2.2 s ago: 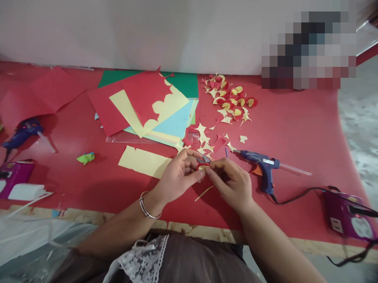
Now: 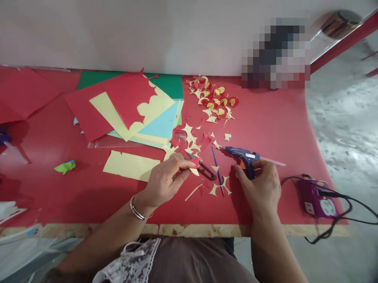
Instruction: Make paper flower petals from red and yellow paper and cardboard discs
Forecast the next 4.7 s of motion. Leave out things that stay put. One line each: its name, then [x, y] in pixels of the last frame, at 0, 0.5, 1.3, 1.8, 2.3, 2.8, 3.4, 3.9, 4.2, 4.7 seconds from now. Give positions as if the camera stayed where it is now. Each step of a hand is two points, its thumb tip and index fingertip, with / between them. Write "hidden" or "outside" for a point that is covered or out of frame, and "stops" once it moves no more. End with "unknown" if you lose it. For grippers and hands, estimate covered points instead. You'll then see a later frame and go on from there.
blue hot glue gun: [246, 157] [242, 164] [236, 167] [236, 167] [235, 166] [235, 166] [236, 166] [237, 167] [244, 165] [262, 163]
left hand: [190, 169]/[194, 167] [190, 169]/[194, 167] [192, 170]/[196, 168] [190, 171]/[191, 169] [189, 171]/[189, 167] [189, 171]/[189, 167] [188, 170]/[191, 159] [194, 170]/[194, 170] [195, 168]/[191, 167] [192, 167]/[185, 166]
right hand: [236, 166]/[253, 167] [231, 179]/[250, 178] [230, 179]/[245, 181] [231, 179]/[244, 183] [232, 178]/[242, 184] [233, 177]/[243, 183] [232, 177]/[244, 183] [232, 179]/[246, 183] [237, 181]/[252, 180] [256, 171]/[272, 173]

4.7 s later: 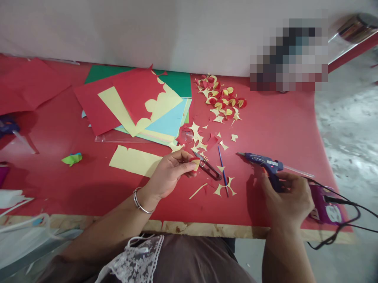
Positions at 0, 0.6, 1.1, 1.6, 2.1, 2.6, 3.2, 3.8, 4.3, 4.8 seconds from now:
red and yellow paper petal: [196, 164] [203, 175] [204, 171] stops
left hand: [200, 165]/[193, 164] [205, 177]/[200, 175] [205, 171]/[203, 168] [206, 170]/[201, 170] [207, 174]/[205, 168] [207, 173]/[204, 169] [207, 172]/[197, 160] [207, 170]/[196, 159] [207, 174]/[198, 158] [205, 180]/[204, 163]
right hand: [261, 173]/[278, 176] [210, 177]/[208, 178] [209, 178]/[205, 176] [205, 178]/[204, 177] [205, 179]/[206, 178] [204, 178]/[205, 178] [204, 178]/[205, 179] [204, 179]/[204, 178] [208, 177]/[205, 177] [212, 172]/[212, 180]

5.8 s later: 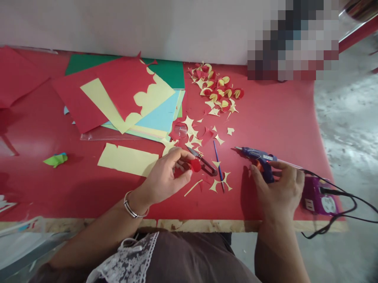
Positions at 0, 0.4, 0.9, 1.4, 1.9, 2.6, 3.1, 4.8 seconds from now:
blue hot glue gun: [262, 158] [260, 160] [239, 167] [236, 167] [236, 167] [235, 166] [236, 166] [241, 166]
left hand: [191, 172]/[192, 162] [191, 172]/[193, 161] [194, 177]/[196, 165] [195, 178]/[197, 166] [195, 178]/[196, 166] [195, 177]/[196, 166] [194, 176]/[196, 165] [198, 173]/[195, 167]
right hand: [253, 166]/[269, 165] [251, 170]/[270, 169] [232, 178]/[248, 177] [233, 178]/[247, 178] [233, 178]/[245, 181] [234, 178]/[245, 184] [234, 179]/[246, 184] [238, 181]/[250, 181]

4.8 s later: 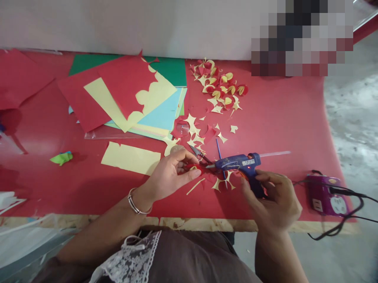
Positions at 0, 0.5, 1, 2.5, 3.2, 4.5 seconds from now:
blue hot glue gun: [245, 164] [255, 158] [271, 154] [273, 156] stops
red and yellow paper petal: [196, 169] [198, 171] [199, 173] [203, 170] [205, 176] [201, 164]
left hand: [200, 171]/[197, 166] [203, 171]/[193, 168] [202, 171]/[188, 169] [203, 178]/[198, 172] [206, 184]/[203, 184] [196, 166]/[191, 163]
right hand: [241, 180]/[254, 180] [251, 171]/[267, 173] [263, 164]/[281, 169] [207, 175]/[204, 178] [210, 176]/[208, 182] [200, 172]/[207, 173]

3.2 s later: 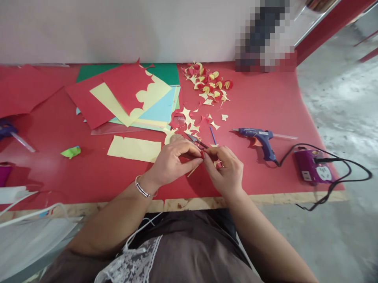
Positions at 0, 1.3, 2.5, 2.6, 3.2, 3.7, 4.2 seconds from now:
red and yellow paper petal: [202, 155] [198, 144] [184, 158] stops
thin yellow paper strip: [192, 171] [192, 171] [192, 171] [192, 171] hidden hidden [194, 149]
left hand: [203, 159]/[200, 159] [193, 144]/[188, 143] [182, 153]/[182, 155] [180, 155]/[180, 156] [200, 164]/[199, 162] [201, 157]/[198, 162] [199, 142]/[190, 140]
right hand: [206, 153]/[205, 159] [197, 150]/[203, 152] [212, 137]/[216, 143] [210, 140]/[213, 145] [207, 141]/[211, 147] stops

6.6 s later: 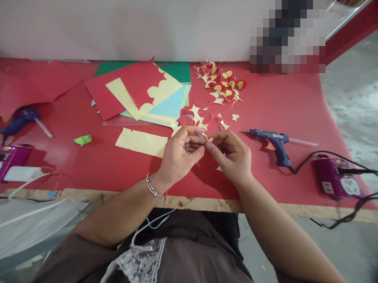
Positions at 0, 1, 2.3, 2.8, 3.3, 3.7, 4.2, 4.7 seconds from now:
left hand: [208, 149]/[203, 135] [209, 146]/[203, 135] [213, 145]/[203, 143] [214, 146]/[207, 143] [212, 146]/[206, 142] [210, 147]/[206, 140] [208, 146]/[205, 140] [209, 143]/[203, 141]

